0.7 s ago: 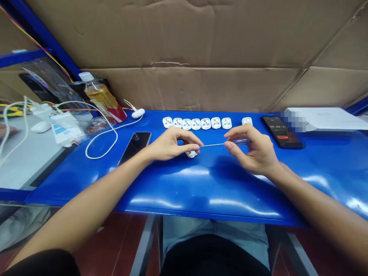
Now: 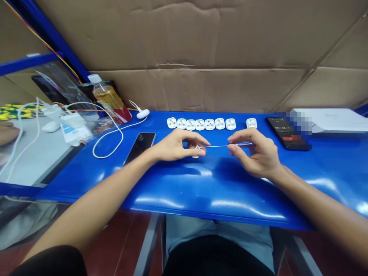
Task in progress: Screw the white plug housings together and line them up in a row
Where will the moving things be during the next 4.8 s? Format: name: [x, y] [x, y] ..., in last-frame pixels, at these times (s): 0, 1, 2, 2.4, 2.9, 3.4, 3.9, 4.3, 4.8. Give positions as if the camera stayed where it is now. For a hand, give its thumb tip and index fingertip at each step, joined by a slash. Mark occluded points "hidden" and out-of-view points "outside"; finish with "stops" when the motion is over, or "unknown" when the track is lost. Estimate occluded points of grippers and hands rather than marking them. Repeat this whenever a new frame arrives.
thin screwdriver with red handle: [228, 146] [221, 147] [220, 148] [220, 148] [223, 147] [227, 148] stops
white plug housing: [195, 153] [195, 150] [195, 150] [195, 151] [199, 149] [203, 151] stops
left hand: [207, 155]/[210, 147] [198, 160]/[204, 146] [199, 161]/[204, 147] [199, 161]/[205, 146] [205, 160]/[203, 148] [208, 163]/[207, 149] [208, 163]/[206, 151] [207, 163]/[209, 151] [205, 162]/[211, 150]
right hand: [228, 147]/[228, 142] [223, 150]/[220, 145] [221, 151]/[219, 147] [222, 151]/[219, 146] [225, 148]/[225, 148] [230, 145]/[228, 143] [227, 147]/[228, 146] [230, 148]/[229, 146] [230, 150]/[226, 149]

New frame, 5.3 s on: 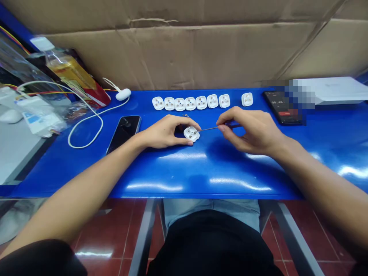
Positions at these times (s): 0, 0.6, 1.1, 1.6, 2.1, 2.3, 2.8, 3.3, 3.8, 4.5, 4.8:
right hand: [223, 130]/[218, 129] [221, 129]/[218, 127] [220, 130]/[217, 128] [219, 130]/[218, 126] [220, 132]/[216, 125] [220, 127]/[217, 124] [221, 129]/[217, 122] [219, 130]/[218, 119] [217, 129]/[217, 118] [220, 128]/[215, 121] [219, 128]/[216, 122]

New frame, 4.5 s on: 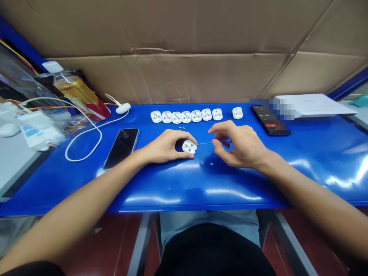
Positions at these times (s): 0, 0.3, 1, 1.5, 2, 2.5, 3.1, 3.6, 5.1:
thin screwdriver with red handle: [213, 143] [212, 143] [211, 143] [210, 141] [211, 139] [210, 139] [210, 138] [212, 134] [207, 123]
white plug housing: [189, 147] [189, 147] [190, 146] [190, 147] [189, 147] [190, 145] [190, 146] [190, 145] [183, 140]
left hand: [197, 158]/[198, 145] [197, 157]/[198, 145] [196, 157]/[198, 145] [197, 157]/[198, 146] [197, 156]/[197, 145] [197, 156]/[197, 145] [199, 155]/[196, 143] [199, 154]/[196, 143] [185, 153]/[191, 134]
right hand: [213, 141]/[209, 134] [213, 141]/[210, 136] [210, 142]/[209, 135] [211, 139]/[209, 134] [209, 142]/[207, 134] [208, 138]/[210, 138] [208, 136]/[211, 137] [213, 134]/[215, 131] [209, 127]/[207, 125]

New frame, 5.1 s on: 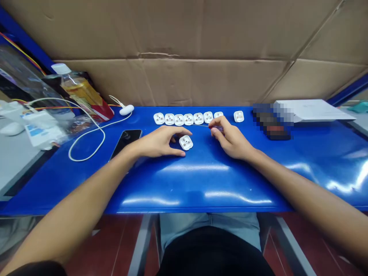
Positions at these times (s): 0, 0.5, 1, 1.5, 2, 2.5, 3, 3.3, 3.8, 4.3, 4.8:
thin screwdriver with red handle: [209, 126] [205, 132] [208, 130] [210, 130] [211, 130] [212, 133] [213, 135] [213, 143] stops
left hand: [188, 155]/[194, 136] [185, 151]/[188, 141] [190, 136]/[187, 132] [189, 129]/[188, 126] [189, 130]/[190, 127] [191, 134]/[191, 131] [192, 149]/[197, 126] [192, 152]/[193, 139] stops
right hand: [212, 130]/[210, 128] [208, 135]/[205, 134] [213, 133]/[209, 131] [216, 136]/[211, 132] [217, 135]/[212, 132] [219, 136]/[214, 134] [217, 141]/[214, 139] [217, 147]/[214, 149] stops

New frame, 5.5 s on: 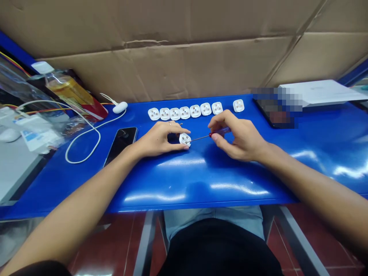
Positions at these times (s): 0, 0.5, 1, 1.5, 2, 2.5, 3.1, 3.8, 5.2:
white plug housing: [185, 140] [185, 141] [186, 141] [186, 141] [186, 142] [186, 142] [186, 144] [187, 143] [196, 135]
left hand: [190, 149]/[192, 135] [190, 149]/[193, 135] [191, 150]/[193, 136] [191, 150]/[193, 136] [192, 151]/[193, 137] [192, 152]/[194, 137] [192, 154]/[194, 141] [192, 153]/[193, 141] [190, 142]/[191, 128]
right hand: [212, 137]/[210, 131] [210, 138]/[208, 132] [211, 133]/[212, 126] [214, 135]/[214, 126] [212, 135]/[212, 128] [211, 135]/[210, 128] [212, 136]/[211, 132] [207, 130]/[206, 127] [202, 142]/[202, 142]

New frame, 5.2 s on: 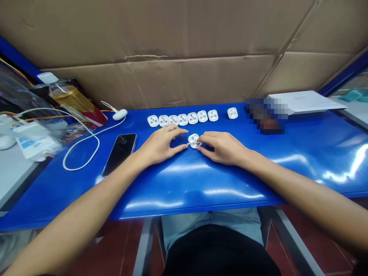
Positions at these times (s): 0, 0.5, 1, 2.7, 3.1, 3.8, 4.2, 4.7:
thin screwdriver with red handle: [201, 143] [206, 139] [206, 137] hidden [217, 105] [227, 109] [235, 102] [243, 109]
white plug housing: [194, 140] [197, 135] [198, 134] [228, 120] [228, 120] [225, 114] [223, 112] [223, 112]
left hand: [188, 147]/[189, 133] [185, 142]/[185, 131] [184, 142]/[185, 131] [182, 141]/[183, 131] [181, 141]/[183, 131] [182, 139]/[182, 131] [182, 139]/[182, 130] [180, 138]/[181, 128]
right hand: [200, 147]/[200, 147] [205, 141]/[204, 143] [206, 139]/[203, 140] unknown

